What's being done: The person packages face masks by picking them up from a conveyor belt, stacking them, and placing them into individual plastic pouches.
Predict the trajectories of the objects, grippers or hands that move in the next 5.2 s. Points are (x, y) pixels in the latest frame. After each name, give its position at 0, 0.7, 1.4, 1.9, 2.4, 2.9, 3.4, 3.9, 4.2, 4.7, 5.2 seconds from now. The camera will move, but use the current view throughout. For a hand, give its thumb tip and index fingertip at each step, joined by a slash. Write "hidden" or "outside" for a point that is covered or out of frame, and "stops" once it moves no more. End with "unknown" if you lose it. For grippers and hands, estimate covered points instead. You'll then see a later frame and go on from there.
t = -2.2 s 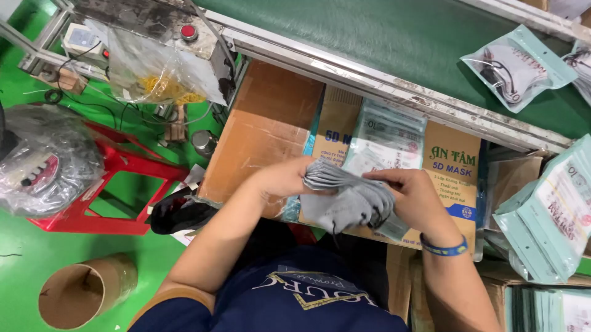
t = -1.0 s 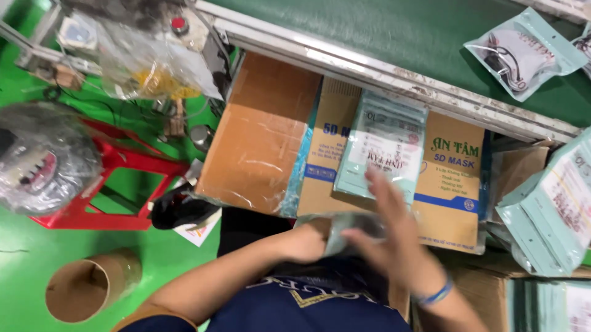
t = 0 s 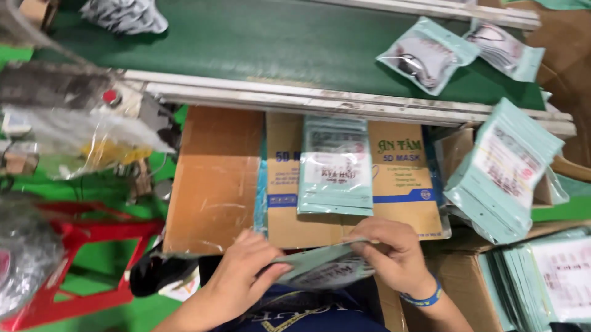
stack of grey face masks: (125, 13) (125, 13) (125, 13) (206, 2) (306, 112) (253, 191) (237, 204) (262, 214) (224, 200) (327, 259) (334, 258)
teal plastic mask pouch: (323, 267) (388, 44) (449, 61) stops
left hand: (285, 273)/(282, 267) (224, 221)/(222, 204) (237, 100)/(208, 42) (226, 19)/(224, 6) (301, 120)/(292, 96) (257, 219)/(257, 144) (247, 221)/(229, 180) (256, 240)/(256, 194) (236, 212)/(236, 202) (319, 250)/(318, 242) (329, 253)/(329, 238)
right hand: (355, 248)/(346, 244) (389, 105)/(417, 80) (375, 195)/(382, 184) (363, 206)/(373, 192) (281, 180)/(315, 122) (268, 205)/(270, 180) (250, 225)/(250, 188) (274, 238)/(271, 202) (345, 207)/(340, 194) (351, 202)/(349, 193) (349, 191)/(345, 183)

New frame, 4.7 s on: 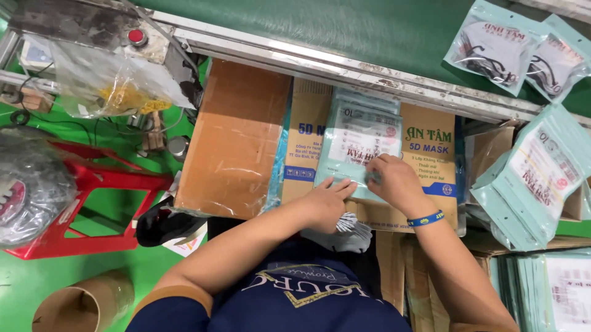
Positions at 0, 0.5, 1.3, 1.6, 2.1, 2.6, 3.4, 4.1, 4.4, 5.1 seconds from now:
stack of grey face masks: (342, 232) (348, 233) (320, 171) (332, 187) hidden hidden hidden hidden hidden hidden
stack of grey face masks: hidden hidden hidden hidden hidden hidden outside outside outside (326, 9)
teal plastic mask pouch: (361, 152) (364, 153) (371, 156) (334, 184) (328, 222) (332, 236) (451, 32) (534, 39) stops
left hand: (332, 223)/(332, 216) (342, 227)/(343, 213) (331, 169)/(336, 160) (331, 200)/(343, 190) (321, 203)/(319, 181) (313, 223)/(304, 219) (262, 172)/(258, 160) (285, 169)/(270, 141) (280, 36)/outside outside
right hand: (371, 180)/(370, 172) (371, 169)/(368, 161) (334, 176)/(336, 149) (313, 241)/(307, 216) (341, 200)/(337, 195) (368, 215)/(358, 206) (462, 107)/(481, 97) (413, 177)/(418, 165) (415, 176)/(418, 165) (369, 148)/(391, 112)

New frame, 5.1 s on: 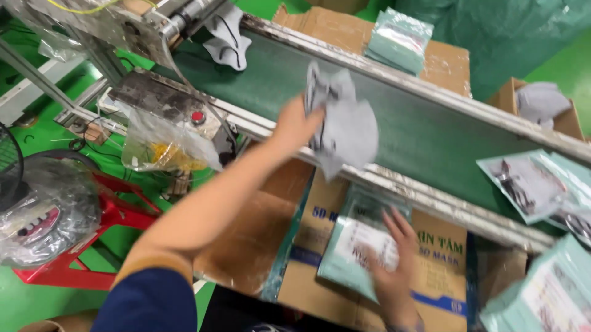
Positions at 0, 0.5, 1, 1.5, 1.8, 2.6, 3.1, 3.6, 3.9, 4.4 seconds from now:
stack of grey face masks: (340, 122) (294, 228) (271, 236) (287, 249) (291, 259) (335, 331) (321, 273) (334, 247) (338, 273) hidden
teal plastic mask pouch: hidden hidden hidden (366, 249) (366, 249) (367, 243) (359, 274) (350, 255) (325, 278) (338, 311)
left hand: (322, 110)/(319, 96) (279, 262)/(290, 225) (272, 267)/(274, 210) (280, 266)/(280, 234) (275, 303)/(285, 246) (316, 322)/(327, 309) (306, 270)/(318, 258) (318, 254)/(324, 242) (320, 292)/(333, 276) (323, 301)/(329, 268)
right hand: (363, 247)/(386, 217) (302, 252)/(313, 221) (278, 258)/(284, 237) (291, 266)/(290, 246) (288, 281)/(296, 253) (358, 265)/(357, 249) (361, 263)/(351, 253) (314, 269)/(323, 240) (294, 312)/(296, 283) (353, 297)/(349, 291)

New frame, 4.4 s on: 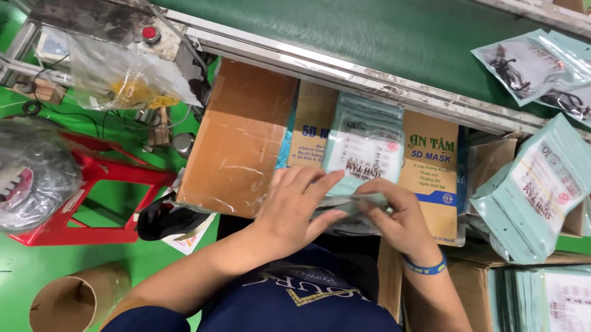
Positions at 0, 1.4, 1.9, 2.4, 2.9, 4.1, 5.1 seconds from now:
stack of grey face masks: hidden outside outside outside outside (239, 177) (284, 203)
teal plastic mask pouch: (356, 212) (530, 42) stops
left hand: (336, 212)/(338, 180) (269, 184)/(267, 168) (322, 198)/(319, 163) (261, 19)/outside outside (269, 197)/(262, 147) (273, 208)/(294, 172)
right hand: (362, 205)/(358, 202) (398, 167)/(423, 150) (391, 192)/(402, 171) unknown

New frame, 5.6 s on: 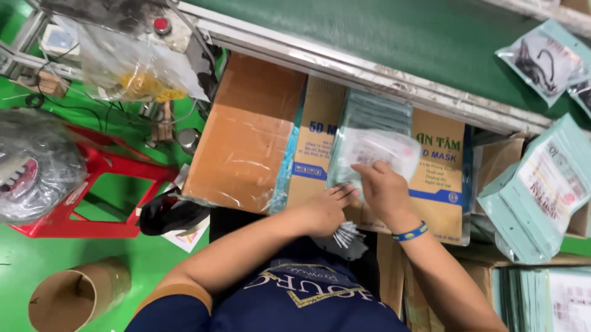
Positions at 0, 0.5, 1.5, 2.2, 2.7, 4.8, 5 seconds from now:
stack of grey face masks: (342, 240) (320, 176) hidden hidden hidden hidden hidden
teal plastic mask pouch: (377, 161) (392, 158) (342, 213) (324, 244) (313, 215) (534, 53) (534, 53)
left hand: (331, 225)/(339, 214) (316, 169)/(324, 155) (330, 204)/(327, 188) (310, 242)/(298, 237) (271, 218)/(275, 208) outside (333, 3)/outside
right hand: (366, 174)/(358, 164) (352, 171)/(352, 151) (349, 200)/(345, 195) (346, 230)/(336, 224) (344, 235)/(338, 199) unknown

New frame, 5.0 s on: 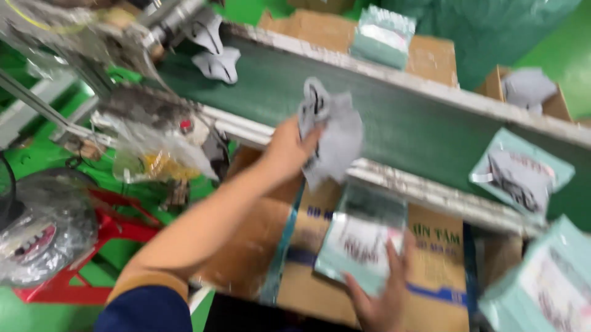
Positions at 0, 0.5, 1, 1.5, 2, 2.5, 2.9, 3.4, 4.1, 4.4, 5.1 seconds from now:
stack of grey face masks: (329, 132) (257, 270) (245, 281) (256, 284) outside outside (280, 295) (312, 271) hidden hidden hidden
teal plastic mask pouch: hidden hidden (355, 254) (355, 254) (354, 250) (352, 255) (351, 272) (337, 257) (310, 328) outside outside
left hand: (322, 131)/(319, 119) (261, 279)/(258, 213) (264, 280)/(262, 243) (260, 312)/(269, 255) (286, 318)/(327, 276) (303, 321)/(310, 307) (298, 272)/(309, 259) (304, 267)/(313, 257) (314, 326)/(330, 322) outside/(312, 323) (280, 325)/(286, 318)
right hand: (347, 277)/(387, 245) (296, 276)/(306, 246) (278, 280)/(277, 258) (279, 290)/(281, 269) (352, 290)/(353, 278) (347, 267)/(338, 258) (334, 276)/(332, 258) (299, 299)/(307, 264) outside/(301, 291) outside/(327, 328) outside/(336, 319)

